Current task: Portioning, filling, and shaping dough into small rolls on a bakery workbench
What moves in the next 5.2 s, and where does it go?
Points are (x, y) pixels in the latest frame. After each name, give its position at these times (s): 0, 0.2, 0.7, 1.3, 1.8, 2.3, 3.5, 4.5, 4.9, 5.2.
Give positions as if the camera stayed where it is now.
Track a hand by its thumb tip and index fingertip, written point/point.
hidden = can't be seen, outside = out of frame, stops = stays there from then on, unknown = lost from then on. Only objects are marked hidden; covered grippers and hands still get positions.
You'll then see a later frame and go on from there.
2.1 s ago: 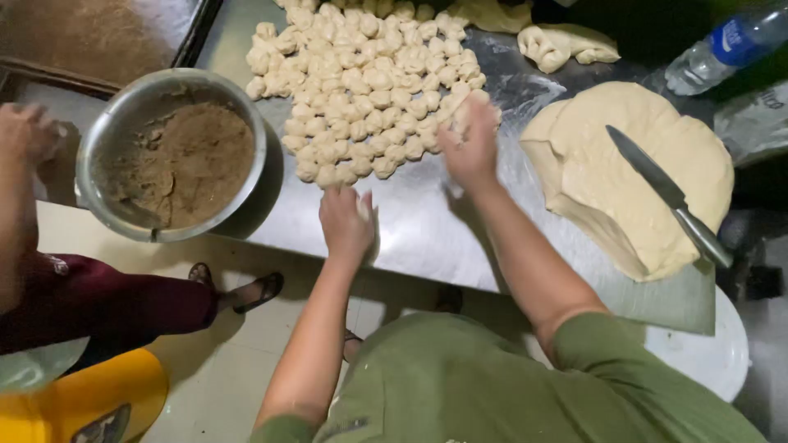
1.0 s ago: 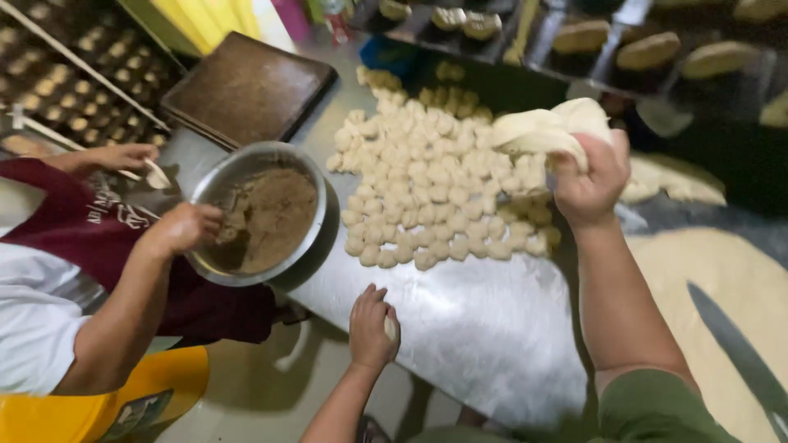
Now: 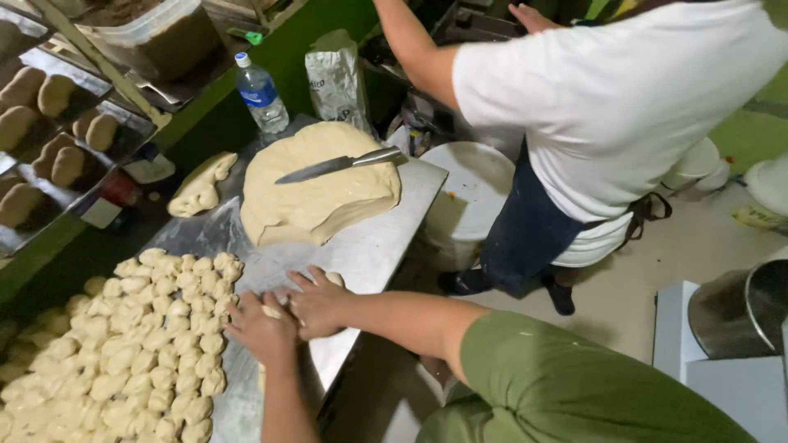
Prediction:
long dough strip: (299, 315) (300, 328) (290, 324) (315, 329) (282, 380) (245, 436) (266, 383) outside outside (251, 423)
small dough piece: (271, 313) (282, 339) hidden hidden hidden hidden hidden hidden hidden hidden
small dough piece: hidden hidden hidden hidden hidden hidden hidden hidden (281, 318) (305, 316)
left hand: (272, 298)/(263, 299) (289, 320)/(275, 309) (256, 332)/(216, 341) (318, 337)/(283, 333) (309, 396)/(259, 392) outside (331, 311)/(281, 289) (248, 383)/(258, 390) (228, 368)/(225, 406) (265, 433)/(275, 439)
right hand: (289, 336)/(268, 302) (294, 348)/(273, 309) (276, 319)/(257, 286) (322, 314)/(299, 304) (316, 343)/(296, 314) (241, 412)/(225, 374) (325, 317)/(322, 310) (233, 399)/(262, 366) (280, 324)/(260, 328) (296, 313)/(292, 326)

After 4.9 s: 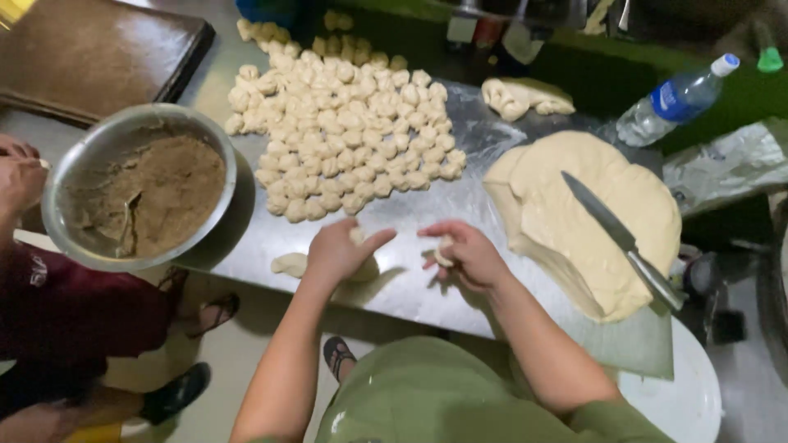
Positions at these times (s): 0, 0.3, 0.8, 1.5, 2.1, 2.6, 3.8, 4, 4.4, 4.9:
long dough strip: (326, 266) (348, 270) (324, 275) (282, 264) (319, 264) (306, 268) (299, 262) (301, 257) (334, 245) (266, 256)
small dough piece: (445, 251) (449, 266) (688, 199) hidden hidden hidden hidden hidden hidden hidden
left hand: (392, 232)/(356, 234) (345, 281)/(342, 290) (344, 262)/(328, 248) (369, 270)/(373, 205) (391, 206)/(383, 219) (369, 232)/(344, 194) (364, 213)/(341, 171) (367, 214)/(353, 176) (341, 197)/(339, 200) (297, 218)/(293, 171)
right hand: (440, 252)/(429, 234) (450, 257)/(435, 257) (470, 195)/(482, 160) (354, 254)/(355, 241) (399, 225)/(400, 239) (389, 156)/(393, 156) (385, 154)/(380, 149) (356, 203)/(347, 194) (324, 220)/(340, 230) (308, 182)/(313, 166)

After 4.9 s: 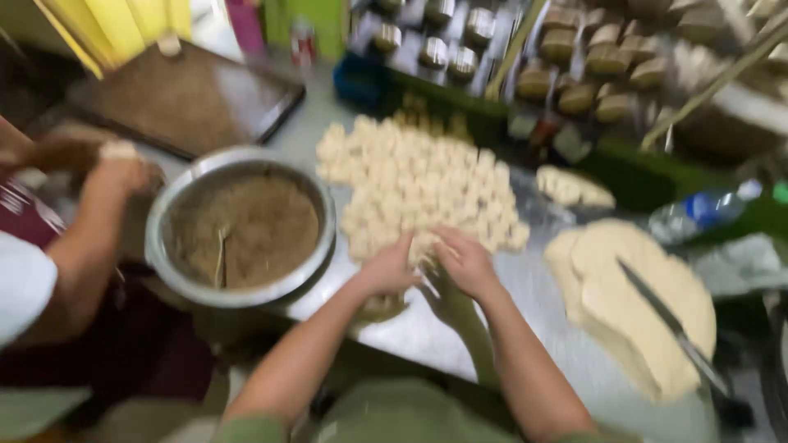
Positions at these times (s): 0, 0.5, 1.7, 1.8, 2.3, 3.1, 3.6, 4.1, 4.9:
long dough strip: (384, 302) (385, 308) (381, 308) (376, 310) (436, 285) (373, 307) (390, 308) (414, 328) (429, 290)
left hand: (426, 270)/(418, 227) (461, 257)/(448, 270) (449, 288)/(436, 296) (447, 283)/(435, 294) (490, 276)/(438, 271) (447, 289)/(435, 288) (471, 290)/(426, 275) (421, 324)/(410, 281) (472, 284)/(422, 284)
right hand: (433, 238)/(434, 224) (457, 249)/(458, 267) (446, 271)/(449, 285) (444, 275)/(447, 294) (556, 177)/(624, 172) (440, 263)/(434, 274) (516, 217)/(548, 202) (416, 318)/(409, 310) (518, 180)/(570, 165)

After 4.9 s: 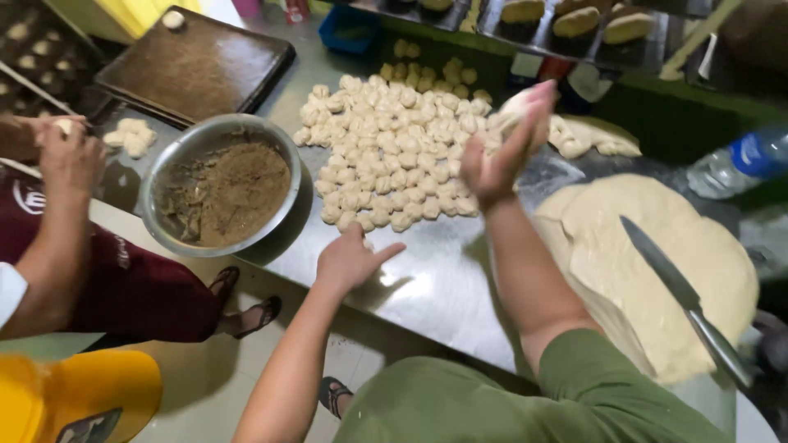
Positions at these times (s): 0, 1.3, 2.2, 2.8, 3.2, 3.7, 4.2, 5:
long dough strip: (363, 250) (396, 253) (373, 265) (391, 250) hidden hidden hidden hidden
left hand: (403, 245)/(364, 244) (439, 256)/(395, 243) (404, 247)/(390, 249) (390, 259)/(388, 216) (413, 260)/(403, 255) (432, 224)/(399, 210) (380, 257)/(386, 205) (421, 225)/(393, 225)
right hand: (465, 128)/(510, 105) (545, 134)/(610, 110) (397, 281)/(394, 287) (410, 229)/(410, 219) (399, 237)/(403, 231) (515, 158)/(553, 145) (382, 237)/(383, 229) (507, 142)/(558, 125)

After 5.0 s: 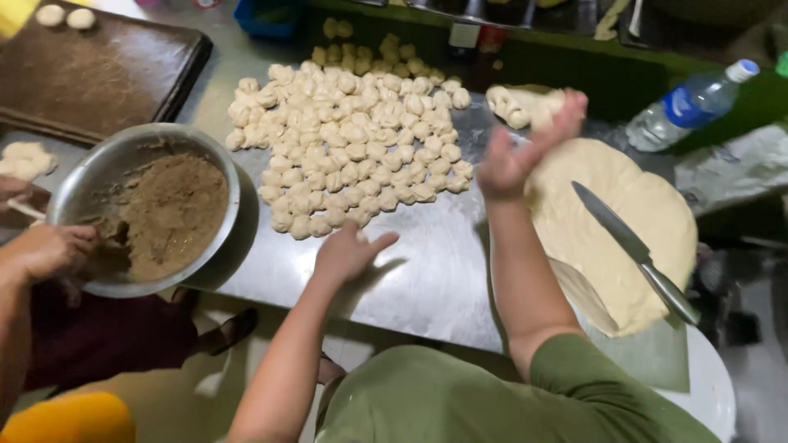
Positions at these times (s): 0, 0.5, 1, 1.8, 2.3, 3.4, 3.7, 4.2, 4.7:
folded dough offcut: (523, 106) (523, 106) (523, 106) (526, 104) (507, 101) (417, 307) (423, 279) (447, 300) (407, 268)
small dough piece: hidden (304, 335) (293, 348) (346, 347) (332, 359) (417, 347) (437, 254) (437, 324) (386, 245)
left hand: (393, 235)/(362, 235) (324, 330)/(319, 326) (310, 348)/(301, 339) (363, 339)/(346, 346) (361, 352)/(335, 352) (433, 353)/(437, 311) (442, 255)/(432, 226) (443, 328)/(436, 289) (387, 241)/(380, 216)
right hand: (471, 135)/(523, 115) (417, 418)/(376, 402) outside (514, 124)/(537, 92) (520, 111)/(511, 92) (406, 336)/(410, 294) (441, 268)/(443, 235) (470, 343)/(471, 291) (445, 283)/(466, 239)

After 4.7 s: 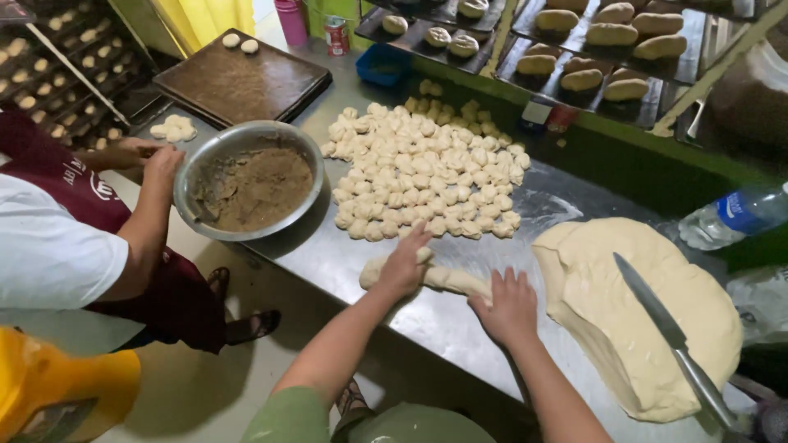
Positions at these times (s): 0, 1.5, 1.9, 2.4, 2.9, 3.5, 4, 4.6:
folded dough offcut: (437, 278) (437, 286) (437, 286) (415, 276) (420, 279) (392, 275) (405, 260) (390, 272)
small dough piece: (424, 255) (500, 286) (697, 217) hidden hidden hidden hidden hidden
left hand: (425, 252)/(425, 229) (486, 304)/(487, 266) (450, 287)/(460, 265) (468, 319)/(480, 284) (499, 300)/(489, 286) (469, 250)/(450, 245) (456, 262)/(463, 240) (494, 243)/(466, 233)
right hand: (468, 301)/(496, 269) (516, 316)/(530, 282) (647, 221)/(677, 216) (488, 302)/(497, 305) (501, 282)/(499, 273) (518, 264)/(520, 265) (459, 245)/(455, 237) (519, 242)/(535, 227)

